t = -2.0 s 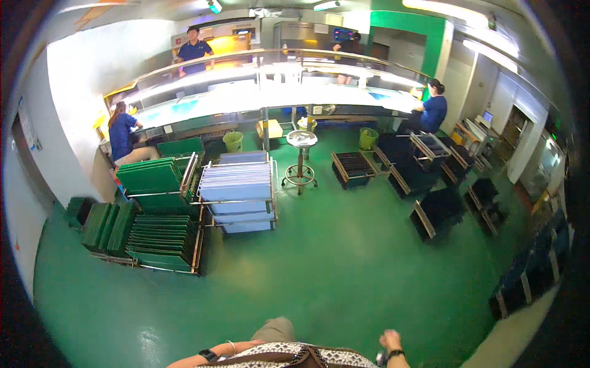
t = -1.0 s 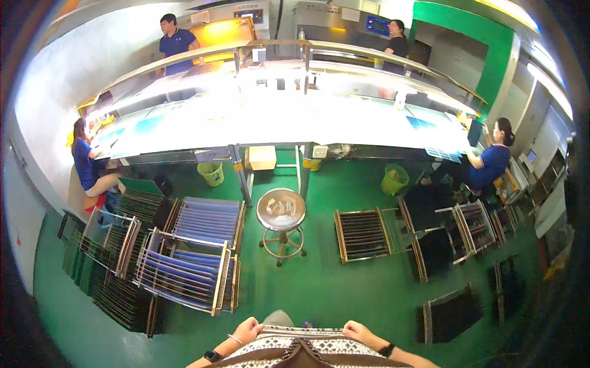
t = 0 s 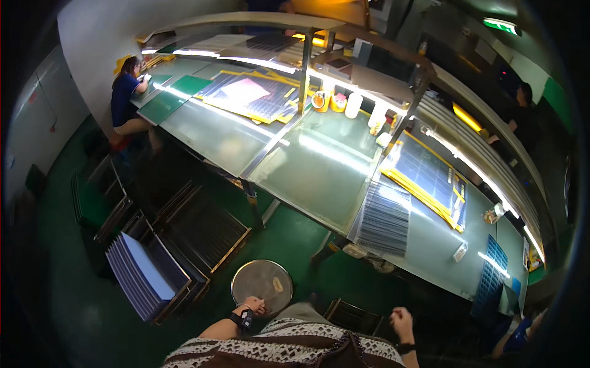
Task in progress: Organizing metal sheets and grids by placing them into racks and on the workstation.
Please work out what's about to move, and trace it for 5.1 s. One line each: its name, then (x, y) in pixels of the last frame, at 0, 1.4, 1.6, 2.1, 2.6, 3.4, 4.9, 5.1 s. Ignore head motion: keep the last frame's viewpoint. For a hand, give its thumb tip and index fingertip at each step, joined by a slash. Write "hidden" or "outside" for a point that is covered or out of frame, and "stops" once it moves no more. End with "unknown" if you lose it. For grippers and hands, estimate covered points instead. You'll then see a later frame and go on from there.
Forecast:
pale blue copper-edged panel: hidden hidden hidden hidden (204, 224) (190, 163) (267, 88) (316, 154)
left hand: (263, 302)/(264, 308) (226, 286)/(224, 281) (228, 300)/(226, 301) (209, 247)/(210, 250) (215, 227)/(214, 232) (166, 143)/(168, 153) (249, 132)/(246, 126) (293, 172)/(307, 155)
right hand: (392, 316)/(392, 313) (320, 187)/(317, 184) (304, 206)/(299, 196) (317, 216)/(312, 194) (316, 215)/(313, 194) (227, 199)/(223, 178) (331, 204)/(339, 195) (362, 234)/(370, 225)

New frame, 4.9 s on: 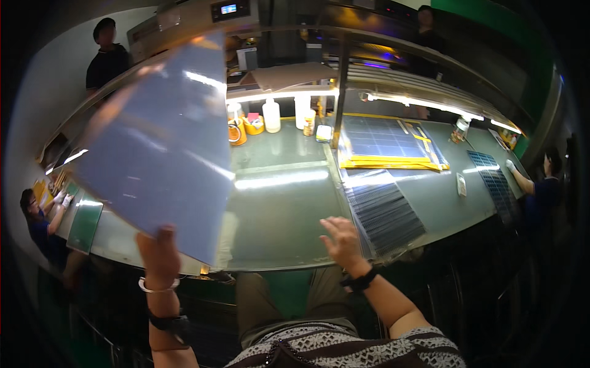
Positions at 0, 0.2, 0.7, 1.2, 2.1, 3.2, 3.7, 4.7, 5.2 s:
pale blue copper-edged panel: (161, 152) (266, 198) (276, 234) stops
pale blue copper-edged panel: hidden hidden hidden hidden (129, 125) (153, 249) (155, 250) (147, 259) (148, 260)
clear film with bold black grid pattern: hidden hidden hidden hidden (123, 125) (151, 250) (153, 250) hidden hidden
panel covered with black grid film: hidden hidden hidden hidden (136, 127) (156, 244) (159, 224) stops
left hand: (169, 231)/(160, 224) (257, 241)/(261, 211) (312, 268)/(319, 250) (267, 256)/(255, 231) (193, 250)/(176, 243) (162, 280)/(164, 276) (152, 282)/(155, 279) (139, 301)/(149, 276) (147, 305)/(159, 281)
right hand: (318, 240)/(319, 224) (367, 243)/(368, 229) (406, 216)/(403, 197) (328, 62)/(317, 63) (155, 128)/(143, 128) (197, 304)/(184, 292) (198, 258)/(207, 253) (193, 305)/(173, 294) (195, 308)/(188, 301)

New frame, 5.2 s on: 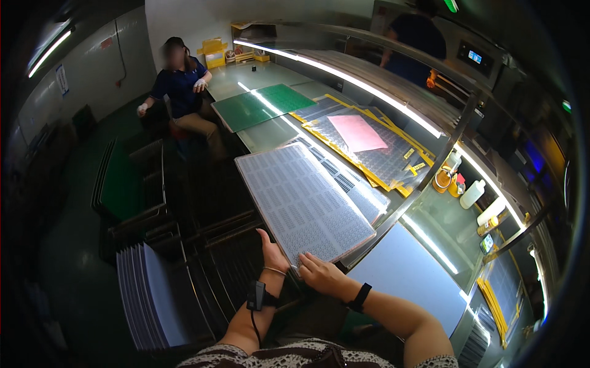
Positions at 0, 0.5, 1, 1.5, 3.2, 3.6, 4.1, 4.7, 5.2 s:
pale blue copper-edged panel: (302, 202) (304, 202) (316, 199) (316, 199) (316, 199) (316, 199) (316, 199) (300, 202) (321, 187)
clear film with fine gray grid pattern: (302, 202) (375, 134) (422, 289) (427, 304) (415, 293) (418, 293) (428, 296) (477, 346) (484, 340)
left hand: (257, 229)/(289, 223) (277, 225)/(276, 226) (343, 251)/(341, 254) (374, 229)/(372, 232) (378, 229)/(385, 219) (384, 227)/(380, 220) (389, 229)/(392, 226) (277, 221)/(280, 221) (281, 225)/(286, 220)
right hand: (303, 277)/(305, 267) (446, 194)/(446, 191) (427, 349)/(432, 342) (423, 367)/outside outside outside (443, 358)/(442, 353) outside (451, 328)/(451, 316)

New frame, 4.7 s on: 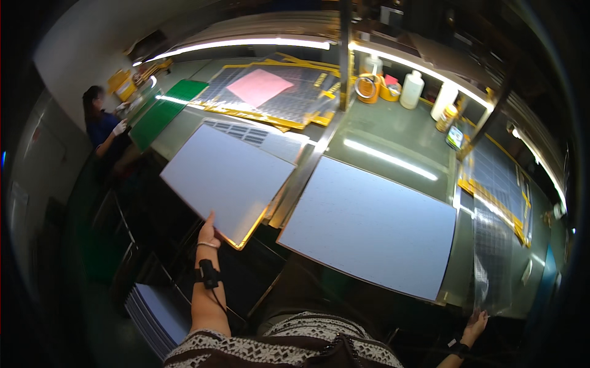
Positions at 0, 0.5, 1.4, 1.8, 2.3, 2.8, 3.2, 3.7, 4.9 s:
pale blue copper-edged panel: (229, 182) (227, 162) (216, 197) (219, 192) (205, 200) (159, 267) (211, 260) (228, 259) hidden
clear film with bold black grid pattern: hidden hidden (214, 197) (216, 193) (198, 199) (350, 91) (362, 221) (364, 224) (373, 233)
left hand: (212, 210)/(218, 208) (201, 216)/(206, 209) (189, 231)/(206, 214) (193, 236)/(214, 217) (207, 231)/(205, 225) (158, 285)/(156, 283) (220, 275)/(214, 272) (240, 273)/(234, 269) (259, 245)/(254, 246)
right hand: (484, 310)/(485, 307) (429, 262)/(429, 243) (243, 268)/(230, 251) (246, 249)/(242, 246) (244, 247)/(237, 241) (500, 155)/(483, 136) (432, 274)/(426, 273) (433, 285)/(427, 273) (450, 289)/(450, 280)

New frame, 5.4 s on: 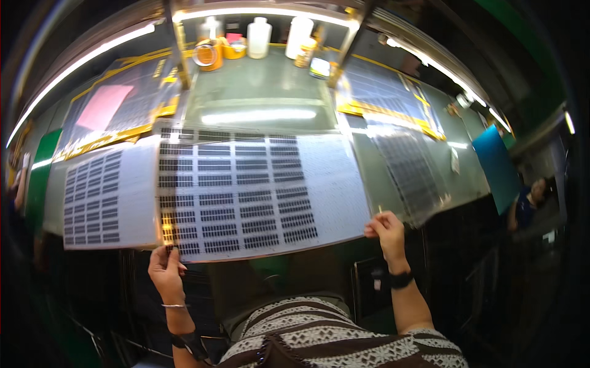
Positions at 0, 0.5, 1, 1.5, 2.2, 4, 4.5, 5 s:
pale blue copper-edged panel: (265, 198) (265, 198) (265, 198) (265, 198) (265, 198) (295, 189) (292, 200) (288, 203)
left hand: (174, 250)/(172, 246) (172, 256)/(171, 250) (170, 255)/(169, 248) (183, 259)/(176, 250) (182, 236)/(176, 215) (199, 248)/(170, 223) (241, 235)/(223, 213) (237, 223)/(227, 198)
right hand: (374, 220)/(373, 219) (371, 230)/(375, 232) (373, 228)/(377, 230) (378, 228)/(382, 230) (352, 152)/(344, 137) (388, 167)/(382, 175) (428, 212)/(428, 221) (439, 201)/(439, 201)

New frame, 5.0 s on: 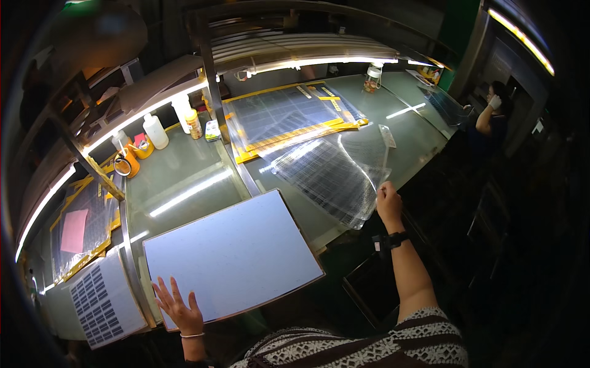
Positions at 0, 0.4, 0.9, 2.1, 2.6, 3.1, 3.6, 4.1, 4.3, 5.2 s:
clear film with fine gray grid pattern: (332, 175) (311, 159) (270, 239) (227, 265) (229, 264) (232, 263) (231, 264) (234, 264) (236, 262) (229, 259)
left hand: (188, 294)/(170, 279) (272, 252)/(270, 230) (152, 250)/(188, 246) (138, 279)/(139, 277) (144, 269)/(146, 271) (155, 255)/(147, 246) (155, 257)/(147, 246) (157, 256)/(147, 245) (164, 257)/(146, 247) (178, 330)/(186, 328)
right hand: (379, 189)/(381, 189) (373, 197)/(375, 192) (366, 242)/(361, 230) (325, 273)/(332, 271) (328, 263)/(331, 262) (335, 261)/(339, 259) (327, 257)/(320, 241) (290, 198)/(276, 185) (290, 200)/(279, 185) (328, 242)/(319, 245)

